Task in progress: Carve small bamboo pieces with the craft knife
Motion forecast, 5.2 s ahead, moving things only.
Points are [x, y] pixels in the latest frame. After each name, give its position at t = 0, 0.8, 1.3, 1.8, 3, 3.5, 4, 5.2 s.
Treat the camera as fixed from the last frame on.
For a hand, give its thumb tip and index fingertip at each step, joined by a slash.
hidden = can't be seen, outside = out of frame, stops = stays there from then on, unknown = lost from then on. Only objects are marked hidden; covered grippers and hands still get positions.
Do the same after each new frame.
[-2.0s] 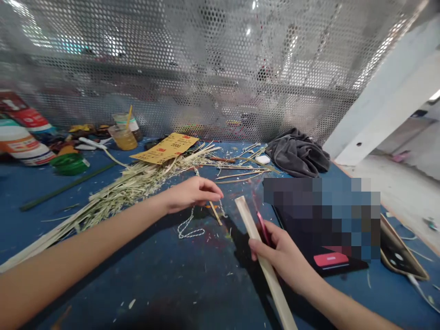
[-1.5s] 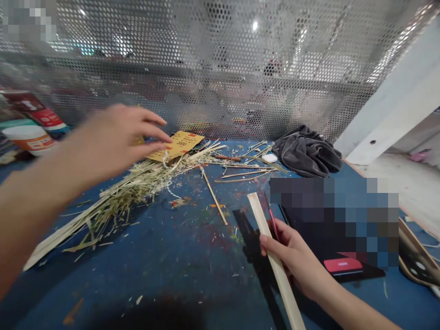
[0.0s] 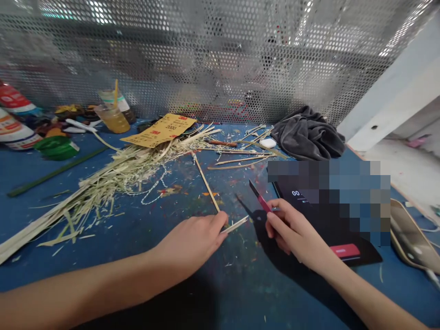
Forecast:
flat bamboo strip with notched end: [223, 232] [224, 255] [239, 219] [237, 219] [240, 215] [242, 217] hidden [176, 243]
pink craft knife: [267, 206] [249, 212] [252, 205] [250, 212] [242, 218] [243, 218] [289, 218] [279, 206]
left hand: [223, 231]/[222, 231] [228, 252]/[235, 235] [218, 261]/[241, 237] [210, 250]/[235, 233] [210, 244]/[236, 226] [212, 245]/[237, 228] unknown
right hand: [265, 212]/[263, 214] [269, 232]/[246, 213] [263, 220]/[248, 209] [272, 234]/[249, 211] [277, 253]/[246, 222] [278, 263]/[247, 220] [296, 239]/[281, 214] [234, 232]/[238, 239]

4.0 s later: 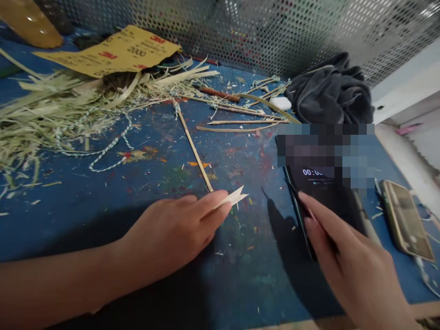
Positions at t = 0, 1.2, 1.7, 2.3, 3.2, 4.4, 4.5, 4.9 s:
flat bamboo strip with notched end: hidden [136, 239] [179, 243] [196, 245] [251, 267] [221, 233] [229, 237] [255, 273]
pink craft knife: [308, 211] [298, 195] stops
right hand: [304, 231]/[291, 200] [227, 224]/[232, 230] outside/[225, 315] outside unknown

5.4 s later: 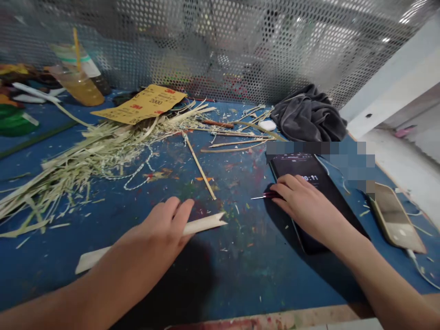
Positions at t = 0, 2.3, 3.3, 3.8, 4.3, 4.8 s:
flat bamboo strip with notched end: [155, 240] hidden hidden hidden hidden [190, 229]
pink craft knife: [272, 195] hidden hidden hidden [256, 213] [255, 230]

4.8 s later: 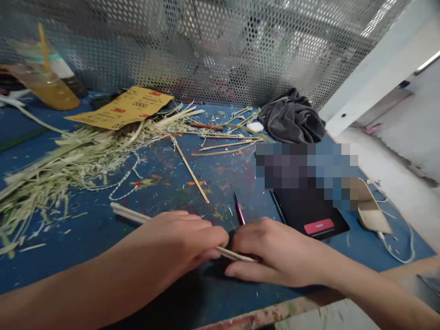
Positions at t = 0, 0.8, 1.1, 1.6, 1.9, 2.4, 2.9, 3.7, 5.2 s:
flat bamboo strip with notched end: [186, 237] [220, 288] [223, 283] [223, 222] [185, 207] [199, 211] [195, 199] [220, 229] [211, 156]
left hand: [211, 249]/[207, 261] [220, 313]/[214, 321] [229, 316]/[234, 325] [234, 247]/[227, 243] [239, 200]/[225, 207] [237, 207]/[226, 216] [229, 194]/[214, 207] [246, 244]/[212, 239] [219, 166]/[213, 186]
right hand: [226, 282]/[243, 276] outside outside/[275, 317] [237, 259]/[260, 281] [248, 178]/[255, 211] [260, 143]/[276, 217] unknown

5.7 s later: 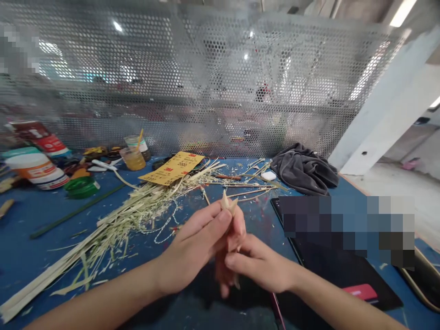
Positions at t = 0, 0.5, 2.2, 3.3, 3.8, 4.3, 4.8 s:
flat bamboo strip with notched end: [229, 215] [224, 223] [256, 271] [246, 260] [206, 231] [234, 250] [244, 261]
left hand: [234, 213]/[237, 240] [229, 219]/[230, 265] outside unknown
right hand: [223, 262]/[229, 281] [235, 262]/[239, 284] [225, 312]/[239, 316] outside [209, 243]/[205, 241] [211, 263]/[199, 264] [233, 263]/[216, 256]

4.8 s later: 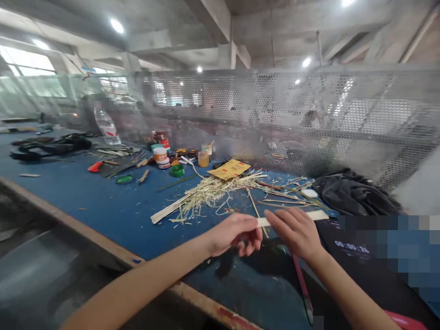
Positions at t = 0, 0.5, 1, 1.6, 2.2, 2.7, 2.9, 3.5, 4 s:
flat bamboo strip with notched end: [285, 219] [297, 203] [287, 208] [292, 240] [294, 303] [295, 317] [300, 329] [285, 329] hidden
left hand: [264, 224]/[260, 241] [287, 195]/[282, 212] [284, 200]/[280, 220] [280, 238]/[275, 269] [292, 308]/outside [270, 283]/outside [259, 296]/outside [268, 280]/[258, 324] [297, 310]/outside
right hand: [276, 224]/[265, 217] [304, 207]/[300, 206] [292, 218]/[283, 217] [305, 236]/[300, 235] [296, 311]/[277, 309] unknown

